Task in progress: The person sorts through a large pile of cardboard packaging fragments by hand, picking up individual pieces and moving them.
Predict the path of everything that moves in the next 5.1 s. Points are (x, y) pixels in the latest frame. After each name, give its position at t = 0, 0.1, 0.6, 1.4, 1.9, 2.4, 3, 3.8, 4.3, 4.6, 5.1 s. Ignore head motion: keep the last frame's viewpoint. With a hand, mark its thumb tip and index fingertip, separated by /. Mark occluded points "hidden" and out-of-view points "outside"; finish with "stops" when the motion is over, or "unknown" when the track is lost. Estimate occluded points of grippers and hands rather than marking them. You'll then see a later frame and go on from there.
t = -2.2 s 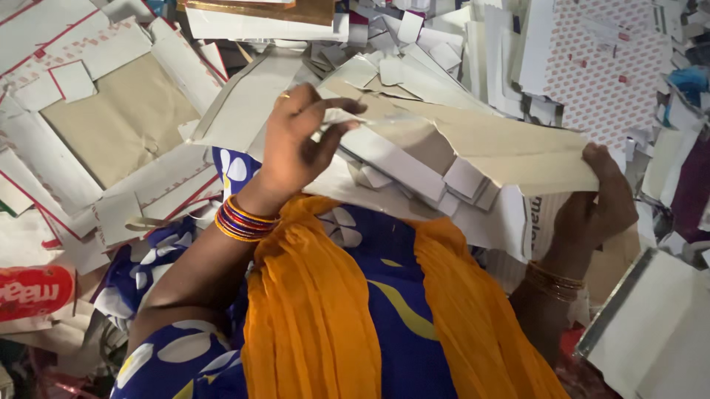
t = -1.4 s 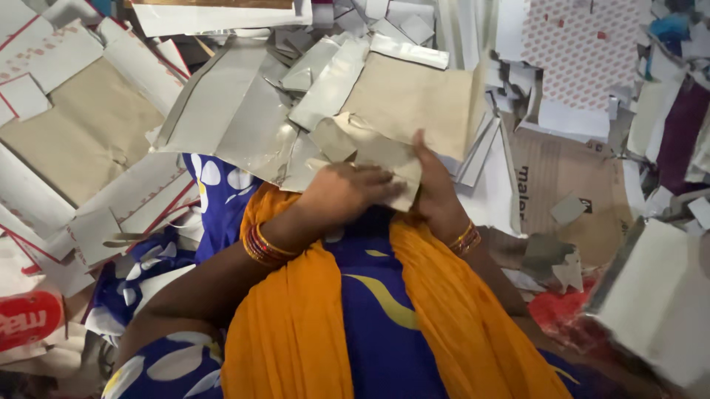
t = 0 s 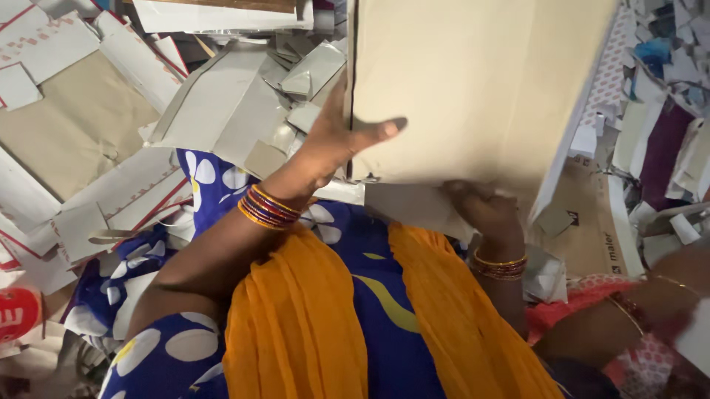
flattened pink and grey Jasmine box: (472, 78) (471, 74) (475, 57) (418, 97) (451, 46) (497, 44) (474, 32) (431, 65) (422, 75) (431, 82) (463, 52)
left hand: (394, 132)/(364, 69) (366, 104)/(356, 86) (329, 115)/(342, 107) (266, 98)/(254, 99) (323, 186)/(336, 128) (326, 187)/(336, 131) (324, 142)/(320, 119) (212, 87)/(211, 67) (207, 93)/(204, 72) (219, 92)/(218, 71) (191, 55)/(179, 28)
right hand: (462, 186)/(455, 181) (489, 186)/(483, 200) (503, 131)/(494, 131) (468, 144)/(473, 123) (484, 134)/(499, 117) (501, 140)/(523, 123) (464, 151)/(488, 135) (540, 128)/(487, 112) (510, 140)/(513, 120) (502, 125)/(502, 116) (526, 133)/(526, 122)

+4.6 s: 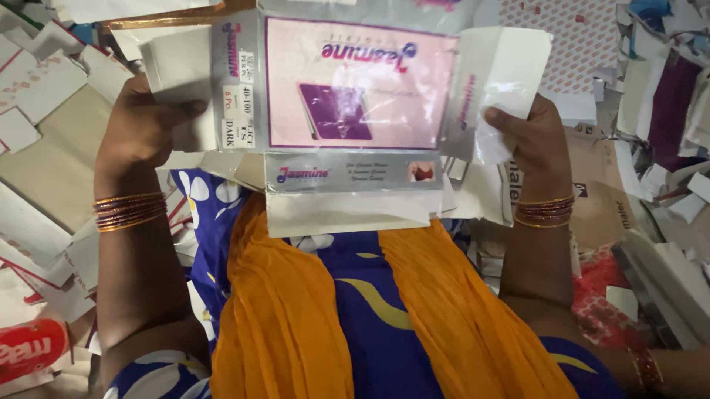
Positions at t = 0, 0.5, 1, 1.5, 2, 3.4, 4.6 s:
flattened pink and grey Jasmine box: (357, 84) (431, 42) outside (572, 1) outside stops
flattened pink and grey Jasmine box: hidden hidden (378, 94) (378, 94) (386, 74) (422, 91) (413, 91)
left hand: (201, 108)/(198, 88) (170, 75)/(157, 50) (208, 109)/(205, 94) (212, 97)/(206, 80) (244, 76)/(235, 57) (321, 160)/(325, 102) (302, 106)/(299, 82)
right hand: (492, 111)/(491, 101) (521, 116)/(520, 104) (609, 47)/(613, 46) (567, 74)/(566, 78) (401, 147)/(402, 111) (528, 102)/(534, 107) (507, 135)/(494, 121)

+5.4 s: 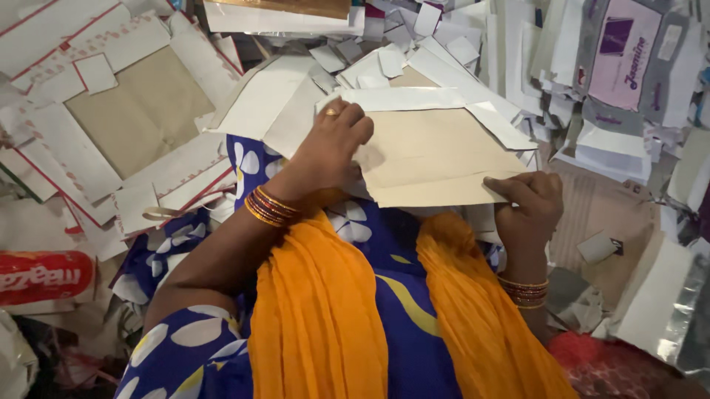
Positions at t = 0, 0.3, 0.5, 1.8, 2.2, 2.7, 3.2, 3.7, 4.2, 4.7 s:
flattened pink and grey Jasmine box: (430, 146) (430, 143) (431, 142) (417, 141) (410, 140) (408, 141) (413, 134) (500, 65) (401, 117) (410, 117)
left hand: (359, 164)/(363, 139) (346, 168)/(336, 155) (328, 162)/(332, 160) (368, 167)/(371, 138) (358, 192)/(388, 167) (377, 194)/(384, 137) (362, 162)/(379, 155) (380, 175)/(382, 114) (388, 149)/(400, 153) (406, 174)/(417, 163)
right hand: (503, 192)/(490, 178) (516, 185)/(502, 172) (509, 186)/(500, 174) (486, 198)/(472, 186) (484, 198)/(466, 181) (478, 194)/(459, 178) (477, 190)/(460, 174) (555, 137)/(552, 129) (439, 182)/(444, 169) (490, 161)/(503, 143)

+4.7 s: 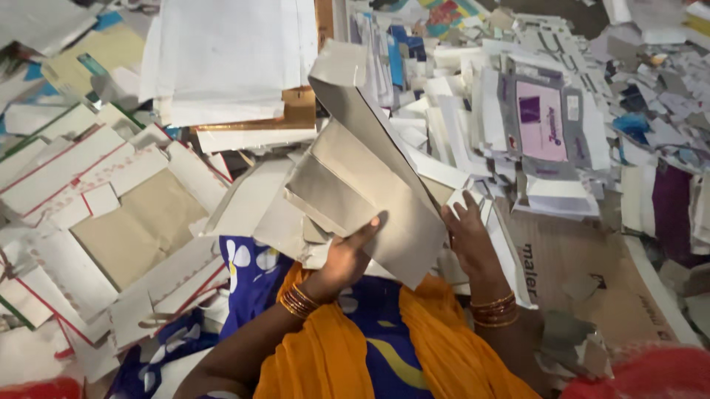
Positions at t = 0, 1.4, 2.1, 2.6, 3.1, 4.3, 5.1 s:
flattened pink and grey Jasmine box: (366, 183) (392, 181) (491, 122) (373, 189) (370, 191) (395, 148) (433, 163)
left hand: (375, 229)/(384, 219) (384, 235)/(381, 221) (350, 205)/(378, 201) (329, 200)/(362, 200) (321, 204)/(362, 198) (340, 214)/(325, 182) (343, 218)/(335, 182)
right hand: (446, 208)/(457, 191) (432, 222)/(425, 211) (461, 214)/(451, 192) (458, 265)/(419, 237) (430, 277)/(400, 253) (470, 243)/(453, 216) (489, 228)/(493, 209)

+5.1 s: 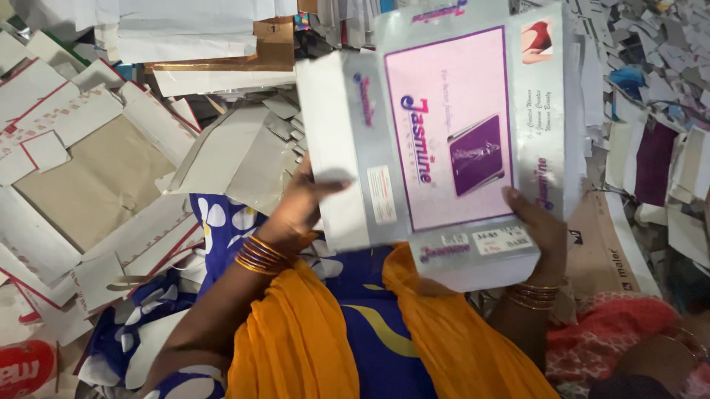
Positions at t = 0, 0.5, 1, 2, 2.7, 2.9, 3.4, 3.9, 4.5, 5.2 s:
flattened pink and grey Jasmine box: (449, 131) (437, 137) (466, 121) (447, 93) (589, 141) (453, 159) (452, 182) (416, 174) (558, 88) (536, 100)
left hand: (344, 184)/(337, 144) (324, 157)/(317, 132) (343, 182)/(346, 157) (358, 191)/(361, 186) (272, 172)/(276, 168) (273, 185)/(280, 175) (281, 188)/(288, 175) (283, 164)/(276, 115) (327, 211)/(328, 186) (327, 203)/(327, 181)
right hand: (500, 207)/(507, 187) (496, 203)/(504, 195) (513, 193)/(513, 192) (520, 189)/(490, 173) (536, 206)/(504, 182) (594, 155)/(531, 134) (529, 142)/(524, 114) (527, 164)/(530, 151) (559, 149)/(574, 156) (395, 190)/(403, 179)

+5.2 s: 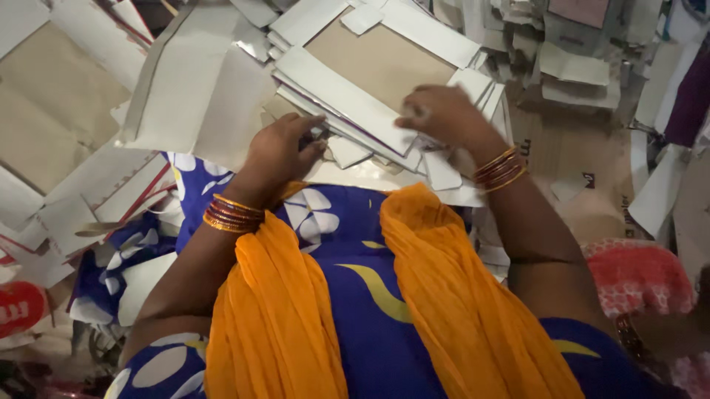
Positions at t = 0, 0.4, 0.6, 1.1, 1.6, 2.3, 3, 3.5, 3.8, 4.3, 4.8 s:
flattened pink and grey Jasmine box: (379, 69) (389, 83) (367, 83) (329, 38) (369, 33) (331, 60) (447, 17) (398, 62) (366, 48) (342, 69) (363, 61)
left hand: (324, 146)/(323, 120) (333, 138)/(322, 123) (338, 118)/(339, 109) (317, 123)/(307, 87) (330, 142)/(318, 93) (382, 183)/(405, 140) (372, 165)/(390, 116) (372, 124)/(357, 71) (364, 127)/(358, 99) (363, 165)/(382, 137) (318, 98)/(350, 93)
right hand: (402, 128)/(411, 115) (381, 156)/(382, 139) (364, 164)/(339, 139) (392, 142)/(401, 107) (436, 123)/(421, 113) (416, 142)/(407, 137) (466, 102)/(467, 87) (446, 143)/(444, 124) (446, 133)/(446, 109) (494, 122)/(475, 94) (484, 164)/(441, 143)

